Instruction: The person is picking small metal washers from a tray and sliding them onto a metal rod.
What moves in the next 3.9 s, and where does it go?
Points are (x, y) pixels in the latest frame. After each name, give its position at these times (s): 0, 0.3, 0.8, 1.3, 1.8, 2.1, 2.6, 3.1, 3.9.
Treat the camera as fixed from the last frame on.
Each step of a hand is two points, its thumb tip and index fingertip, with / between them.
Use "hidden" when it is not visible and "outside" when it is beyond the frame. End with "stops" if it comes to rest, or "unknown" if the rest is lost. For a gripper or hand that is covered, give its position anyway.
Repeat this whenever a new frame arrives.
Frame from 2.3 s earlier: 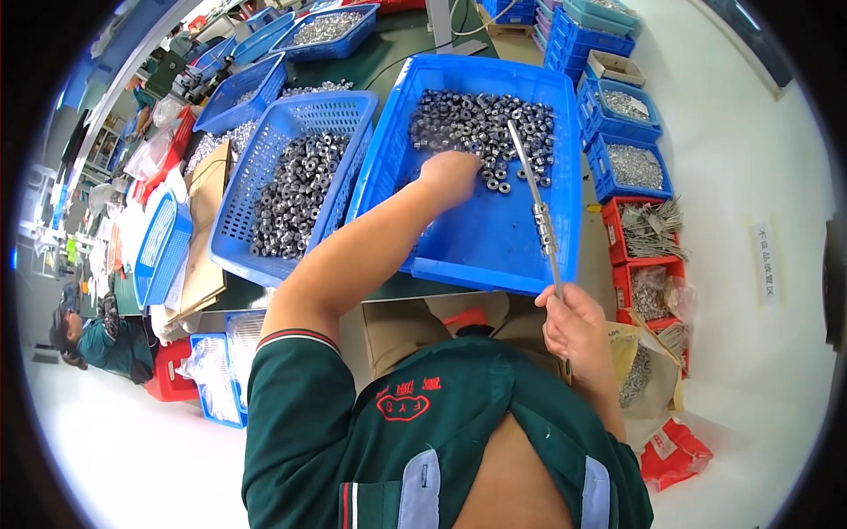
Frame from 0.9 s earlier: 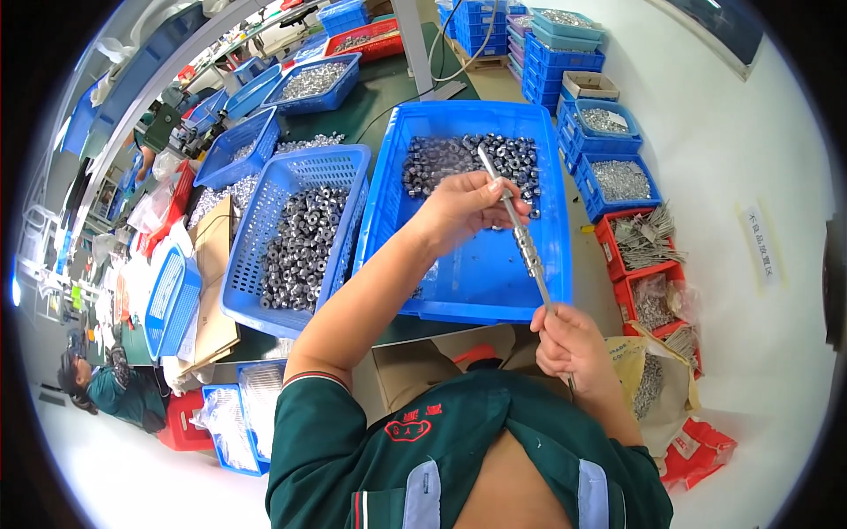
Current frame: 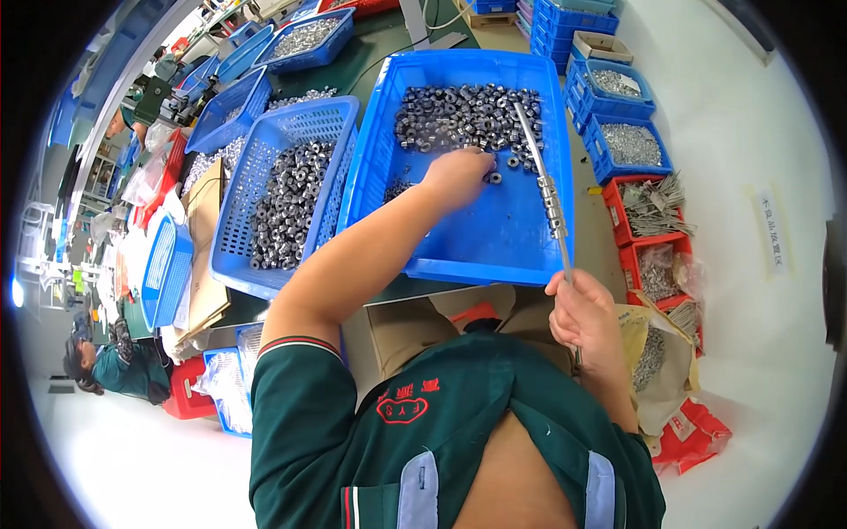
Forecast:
metal rod: (556, 220) (549, 223) (522, 226) (531, 222) (556, 216) (550, 221) (541, 229) (530, 227) (553, 217)
small metal washer: (544, 181) (537, 185) (508, 199) (519, 197) (546, 180) (540, 187) (530, 198) hidden hidden
small metal washer: hidden hidden (465, 115) (516, 190) (543, 174) (537, 180) (527, 191) (515, 195) (539, 174)
small metal washer: hidden hidden hidden hidden hidden hidden (477, 123) (512, 188) (538, 167)
left hand: (484, 181)/(490, 170) (478, 188)/(479, 177) (452, 104)/(462, 109) (488, 141)/(499, 139) (498, 152)/(506, 148) (491, 190)/(498, 177) (469, 116)/(480, 117) (470, 110)/(478, 111) (473, 145)/(477, 139)
right hand: (567, 282)/(555, 292) (561, 285)/(550, 295) (539, 299)/(532, 304) (545, 295)/(537, 300) (561, 288)/(553, 295) unknown

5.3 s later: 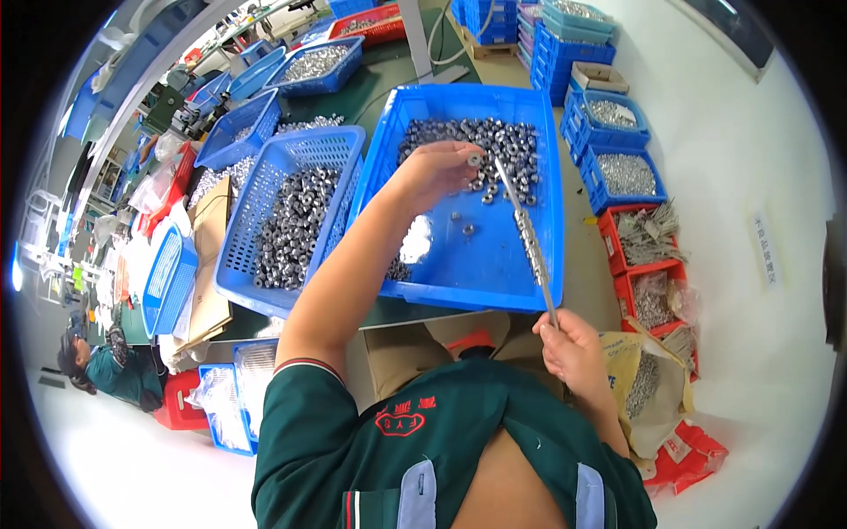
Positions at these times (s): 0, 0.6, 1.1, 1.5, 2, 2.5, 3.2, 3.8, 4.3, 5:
metal rod: (537, 259) (521, 262) (522, 254) (534, 255) (527, 264) (519, 261) (534, 256) (531, 266) (520, 266) (536, 254)
small metal washer: (520, 214) (501, 218) hidden hidden hidden hidden hidden hidden hidden hidden
small metal washer: (475, 160) (475, 157) (497, 196) (515, 203) (503, 209) (495, 209) hidden hidden hidden hidden
small metal washer: hidden hidden hidden hidden (473, 178) (477, 160) (515, 199) (508, 209) (492, 205) hidden
small metal washer: hidden hidden hidden hidden hidden hidden hidden (480, 173) (479, 173) (512, 191)
left hand: (469, 152)/(481, 152) (465, 153)/(475, 154) (488, 197)/(503, 185) (472, 196)/(472, 188) (471, 166)/(477, 163) (469, 156)/(481, 151) (478, 186)/(484, 179) (475, 161)/(482, 163) (473, 159)/(482, 164) (487, 199)/(490, 190)

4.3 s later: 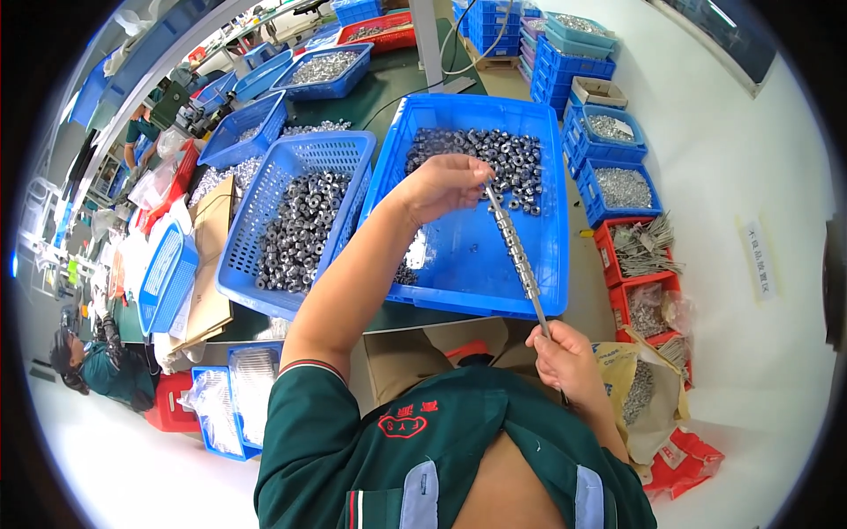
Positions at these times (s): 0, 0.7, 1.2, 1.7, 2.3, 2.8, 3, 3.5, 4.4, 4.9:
metal rod: (527, 275) (541, 264) (551, 275) (539, 277) (550, 278) (544, 263) (493, 240) (341, 212) (369, 264) (539, 259)
small metal washer: (488, 185) (520, 203) hidden hidden hidden hidden hidden hidden hidden hidden
small metal washer: hidden hidden hidden (495, 166) (508, 172) (509, 178) hidden hidden hidden hidden
left hand: (484, 171)/(491, 176) (492, 211)/(494, 202) (508, 204)/(507, 200) (494, 157)/(490, 165) (504, 160)/(502, 162) (507, 172)/(506, 158) (425, 145)/(416, 92) (335, 216)/(341, 202) (334, 197)/(346, 183) (390, 118)/(399, 104)
right hand: (540, 339)/(532, 344) (551, 325)/(544, 334) (559, 327)/(554, 336) (549, 328)/(544, 335) (559, 329)/(553, 337) (559, 312)/(550, 323) (530, 277)/(524, 292) (344, 211)/(340, 225) (409, 297)/(401, 314) (554, 312)/(543, 323)

